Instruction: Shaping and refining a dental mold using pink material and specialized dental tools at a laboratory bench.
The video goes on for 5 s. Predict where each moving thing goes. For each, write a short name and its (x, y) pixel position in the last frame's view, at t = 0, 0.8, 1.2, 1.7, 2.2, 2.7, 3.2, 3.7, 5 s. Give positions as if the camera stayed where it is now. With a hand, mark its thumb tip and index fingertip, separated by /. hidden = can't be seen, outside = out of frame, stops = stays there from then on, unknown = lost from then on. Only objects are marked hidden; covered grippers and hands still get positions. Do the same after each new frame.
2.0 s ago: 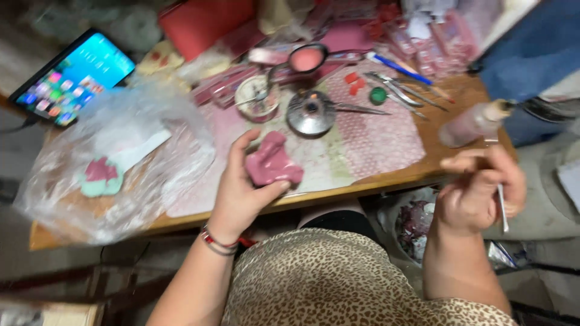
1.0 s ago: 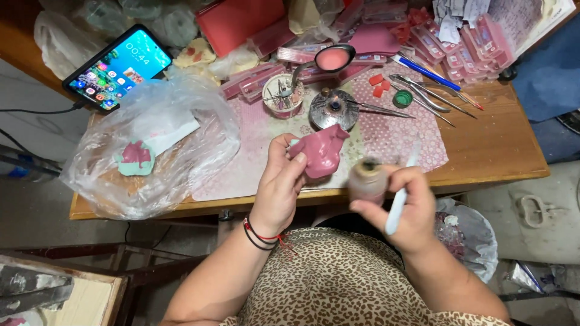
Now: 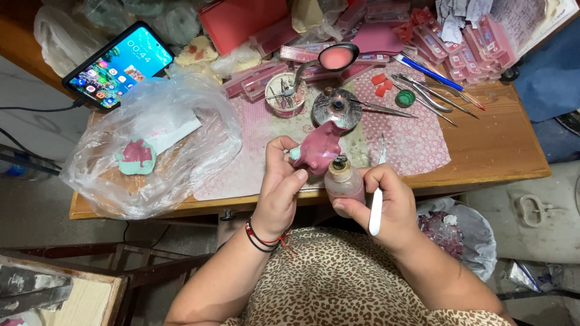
green dental cast covered in pink wax: (319, 148) (328, 166) (332, 167) (328, 163) (330, 164) (329, 163) (324, 160) (322, 160) (307, 167)
metal scalpel: (378, 187) (514, 155) (459, 200) (373, 195) (366, 193) (370, 193) (367, 194) (371, 197) (368, 179)
plastic alcohol torch bottle: (343, 180) (494, 128) stops
left hand: (306, 171)/(296, 144) (313, 170)/(310, 153) (314, 166)/(317, 149) (308, 166)/(311, 147) (311, 169)/(315, 149) (311, 169)/(316, 148) (305, 166)/(306, 145) (301, 170)/(301, 150) (300, 160)/(311, 151)
right hand: (337, 201)/(372, 194) (478, 138)/(519, 141) (467, 196)/(442, 169) (340, 184)/(357, 187) (340, 182)/(353, 189) (342, 183)/(356, 191) (344, 187)/(356, 195) (339, 188)/(351, 194) (343, 178)/(359, 178)

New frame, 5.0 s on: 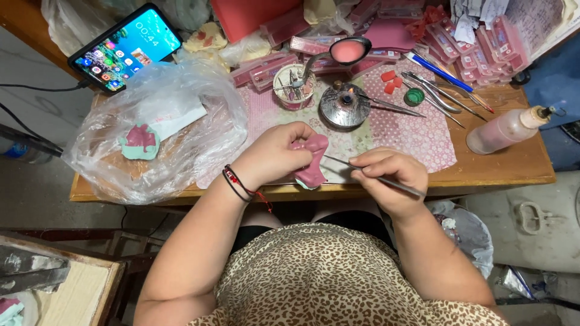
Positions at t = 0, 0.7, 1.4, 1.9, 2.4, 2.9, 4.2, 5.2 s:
green dental cast covered in pink wax: (312, 161) (310, 165) (310, 167) (324, 166) (329, 166) (326, 162) (327, 168) (332, 166)
metal scalpel: (373, 176) (361, 178) (371, 174) (367, 156) (382, 154) (367, 157) (394, 157) (391, 155)
triangular pink wax offcut: hidden hidden hidden hidden hidden hidden (375, 165) (432, 146)
left hand: (305, 154)/(316, 145) (309, 158)/(315, 151) (310, 163)/(320, 152) (323, 166)/(337, 141) (327, 162)/(335, 135) (319, 170)/(337, 134) (330, 176)/(321, 161) (330, 168)/(306, 112)
right hand: (348, 174)/(364, 175) (340, 171)/(350, 179) (344, 167)/(355, 171) (332, 167)/(356, 162) (342, 160)/(370, 164) (326, 178)/(356, 166) (351, 171)/(384, 154) (350, 161)/(381, 165)

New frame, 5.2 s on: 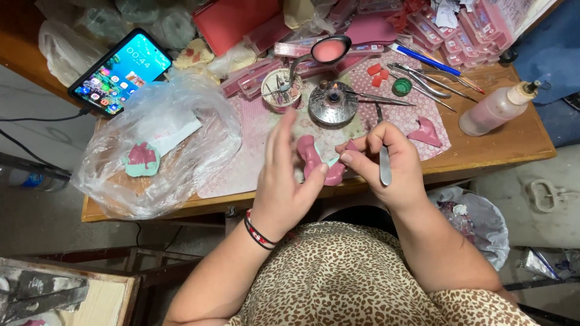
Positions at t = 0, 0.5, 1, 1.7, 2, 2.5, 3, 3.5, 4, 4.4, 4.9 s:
green dental cast covered in pink wax: (324, 162) (352, 165) (347, 152) (323, 144) (326, 145) (319, 148) (322, 152) (318, 161) (318, 163) stops
metal scalpel: (382, 145) (410, 152) (502, 133) (399, 176) (400, 175) (508, 146) (455, 169) (391, 198) (388, 201) (381, 199) (381, 203)
plastic alcohol torch bottle: (496, 110) (496, 110) (489, 109) (360, 177) (360, 177) (488, 116) (495, 107) stops
left hand: (322, 164)/(292, 112) (344, 182)/(349, 168) (335, 173)/(338, 164) (297, 137)/(330, 160) (298, 139)/(333, 162) (315, 167)/(313, 161) (318, 164)/(312, 162) (316, 185)/(320, 180) (313, 186)/(321, 183) (314, 190)/(321, 186) (312, 189)/(314, 185)
right hand: (343, 156)/(374, 156) (369, 159)/(401, 156) (466, 119)/(510, 122) (352, 204)/(391, 187) (352, 202)/(393, 189) (462, 128)/(510, 134) (568, 144)/(572, 129) (359, 198)/(366, 188) (349, 194)/(367, 193) (348, 193)/(364, 196) (351, 198)/(364, 198)

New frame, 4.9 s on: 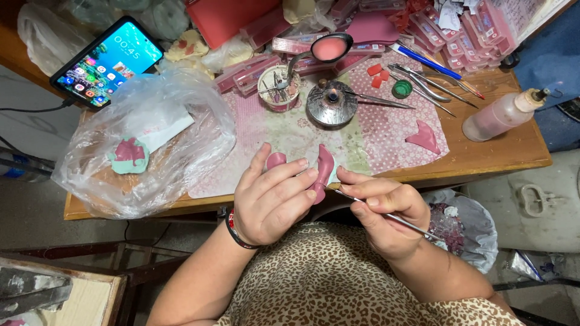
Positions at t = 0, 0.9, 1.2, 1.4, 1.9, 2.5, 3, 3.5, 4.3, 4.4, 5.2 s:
green dental cast covered in pink wax: (317, 174) (317, 173) (322, 176) (326, 177) (327, 174) (329, 175) (326, 173) (321, 157) (316, 145) (312, 144) (310, 147)
metal scalpel: (384, 214) (397, 177) (391, 174) (397, 172) (395, 180) (395, 195) (392, 188) (505, 191) (386, 190) (385, 187) (456, 176)
plastic alcohol torch bottle: (501, 116) (501, 116) (501, 116) (501, 116) (501, 116) (501, 116) (501, 116) (501, 116) (350, 171) (349, 169) (431, 146)
left hand: (314, 198)/(316, 194) (323, 194)/(328, 199) (325, 198)/(329, 203) (340, 222)/(317, 182) (321, 171)/(314, 142) (319, 173)/(309, 147) (347, 184)/(313, 133) (324, 162)/(314, 130) (316, 157)/(304, 119) (313, 155)/(301, 119) (328, 149)/(297, 132)
right hand: (353, 207)/(367, 208) (355, 172)/(376, 162) (350, 171)/(379, 161) (355, 168)/(386, 161) (348, 172)/(385, 172) (348, 183)/(388, 191) (353, 174)/(388, 178) (503, 140)/(529, 164) (343, 189)/(384, 184) (343, 185)/(384, 182) (414, 159)/(458, 162)

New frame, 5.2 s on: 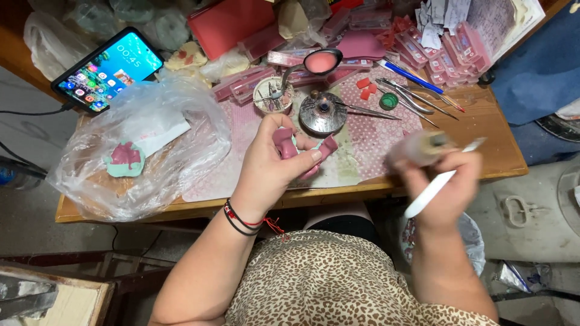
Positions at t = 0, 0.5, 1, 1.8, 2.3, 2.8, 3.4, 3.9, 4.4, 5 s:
green dental cast covered in pink wax: (304, 151) (300, 152) (304, 156) (305, 156) (307, 157) (302, 160) (298, 171) (299, 176) stops
metal scalpel: (441, 180) (504, 170) (370, 198) (356, 200) (352, 198) (356, 193) (361, 201) (364, 201) (362, 203) (373, 199)
plastic alcohol torch bottle: (418, 151) (478, 127) stops
left hand: (321, 153)/(292, 137) (319, 158)/(291, 138) (319, 159)/(291, 144) (312, 159)/(295, 147) (311, 164)/(298, 145) (312, 165)/(290, 149) (313, 167)/(288, 155) (310, 172)/(289, 162) stops
right hand: (403, 165)/(443, 168) (498, 144)/(523, 146) (341, 187)/(342, 178) (324, 185)/(336, 185) (319, 172)/(327, 184) (326, 175)/(335, 183) (330, 181)/(340, 188) (335, 186)/(346, 191) (334, 188)/(346, 194) (338, 187)/(351, 189)

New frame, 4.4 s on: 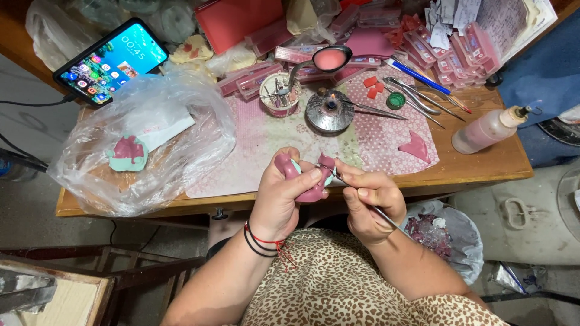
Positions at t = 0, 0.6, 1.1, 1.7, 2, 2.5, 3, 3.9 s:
green dental cast covered in pink wax: (307, 177) (307, 176) (310, 173) (321, 182) (322, 186) (330, 190) (352, 188) (331, 154)
metal scalpel: (372, 205) (383, 201) (384, 211) (466, 238) (395, 204) (402, 199) (473, 193) (406, 216)
plastic alcohol torch bottle: (487, 130) (487, 130) (487, 130) (487, 130) (487, 130) (487, 130) (487, 130) (372, 185)
left hand: (320, 172)/(300, 162) (319, 171)/(297, 161) (322, 175)/(297, 168) (333, 179)/(311, 163) (341, 188)/(313, 176) (347, 203)/(323, 151) (360, 202)/(368, 181) (344, 163)/(345, 140)
right hand: (343, 189)/(356, 195) (348, 188)/(361, 191) (347, 174)/(370, 194) (421, 206)/(448, 214) (342, 192)/(376, 187) (342, 197)/(375, 187) (414, 153)/(422, 155) (354, 206)/(397, 191)

